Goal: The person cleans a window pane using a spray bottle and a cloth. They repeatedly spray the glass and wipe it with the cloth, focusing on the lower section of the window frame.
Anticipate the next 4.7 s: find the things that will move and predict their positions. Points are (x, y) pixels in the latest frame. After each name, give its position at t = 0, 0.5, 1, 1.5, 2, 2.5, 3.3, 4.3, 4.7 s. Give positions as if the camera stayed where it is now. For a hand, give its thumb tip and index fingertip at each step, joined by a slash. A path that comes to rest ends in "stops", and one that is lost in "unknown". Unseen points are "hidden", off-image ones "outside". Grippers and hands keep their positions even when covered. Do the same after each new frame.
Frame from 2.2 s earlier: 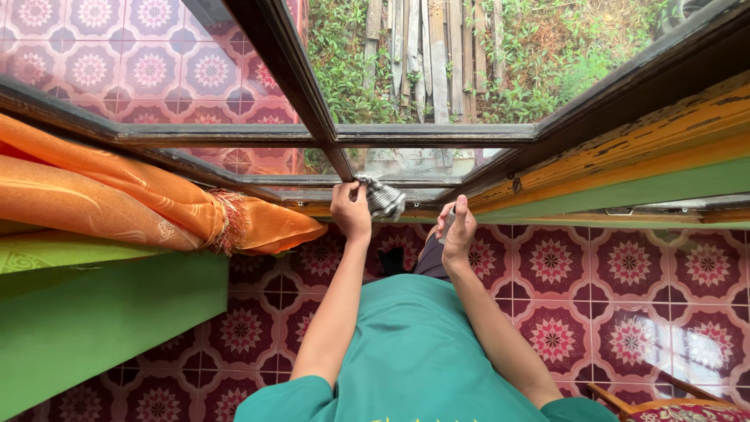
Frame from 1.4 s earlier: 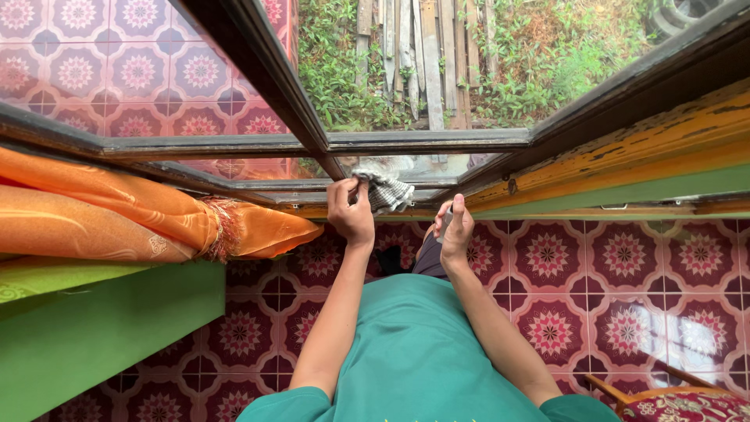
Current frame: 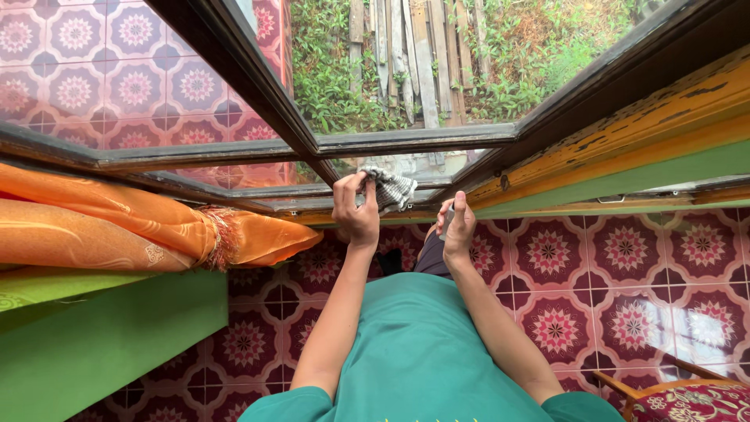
grey and white checked cloth: (391, 189) (386, 200) (391, 193) (396, 186) (386, 194) (393, 182) (393, 192) (406, 193) (396, 193)
left hand: (370, 179)/(363, 174) (376, 191)/(373, 191) (377, 184)/(370, 178) (379, 175)/(379, 170) (372, 187)/(373, 184) (375, 173)/(374, 165) (381, 186)/(381, 183) (392, 181)/(396, 173) (386, 185)/(387, 184)

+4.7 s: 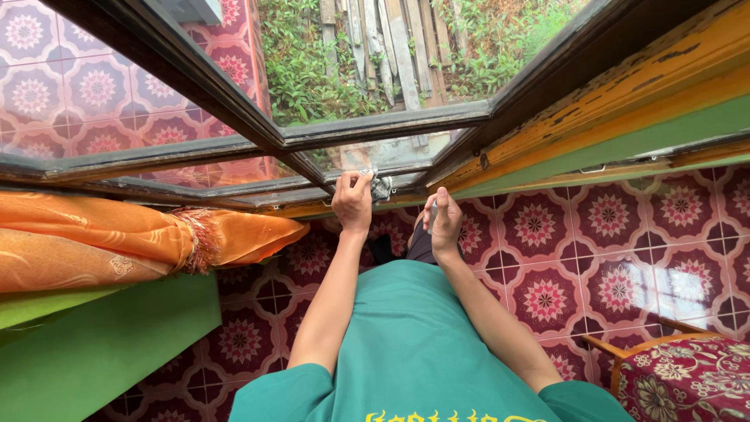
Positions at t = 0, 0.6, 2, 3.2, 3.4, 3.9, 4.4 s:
grey and white checked cloth: (380, 186) (388, 177) (412, 171) (445, 162) (463, 161) (451, 171) (465, 163)
small grey spray bottle: (432, 216) (435, 217) (464, 201) (488, 200) (490, 197) stops
left hand: (369, 179)/(369, 177) (369, 166)/(370, 159) (392, 167)/(387, 160) (436, 152)/(433, 155) (457, 151)/(457, 144) (445, 163)/(447, 157) (457, 154)/(462, 144)
right hand: (444, 188)/(427, 207) (445, 190)/(432, 206) (474, 180)/(459, 194) (497, 181)/(479, 195) (502, 178)/(481, 190) stops

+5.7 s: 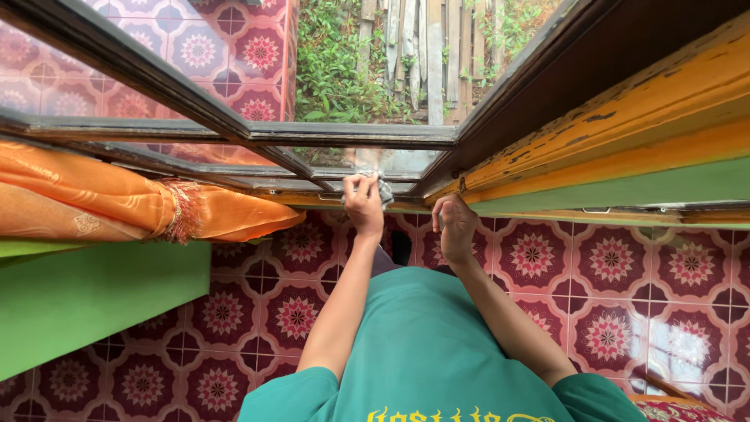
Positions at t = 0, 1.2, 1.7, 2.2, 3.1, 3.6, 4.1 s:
grey and white checked cloth: (380, 190) (389, 192) (415, 194) (390, 187) (381, 183) (416, 191) (390, 185)
left hand: (376, 179)/(374, 177) (377, 179)/(374, 180) (405, 182)/(403, 181) (375, 175)/(373, 179) (358, 174)/(353, 170) (401, 177)/(396, 173) (371, 172)/(366, 168)
right hand: (448, 202)/(436, 212) (453, 206)/(438, 216) (466, 206)/(448, 214) (446, 206)/(433, 217) (458, 202)/(444, 214) (469, 202)/(451, 212) (468, 201)/(450, 210)

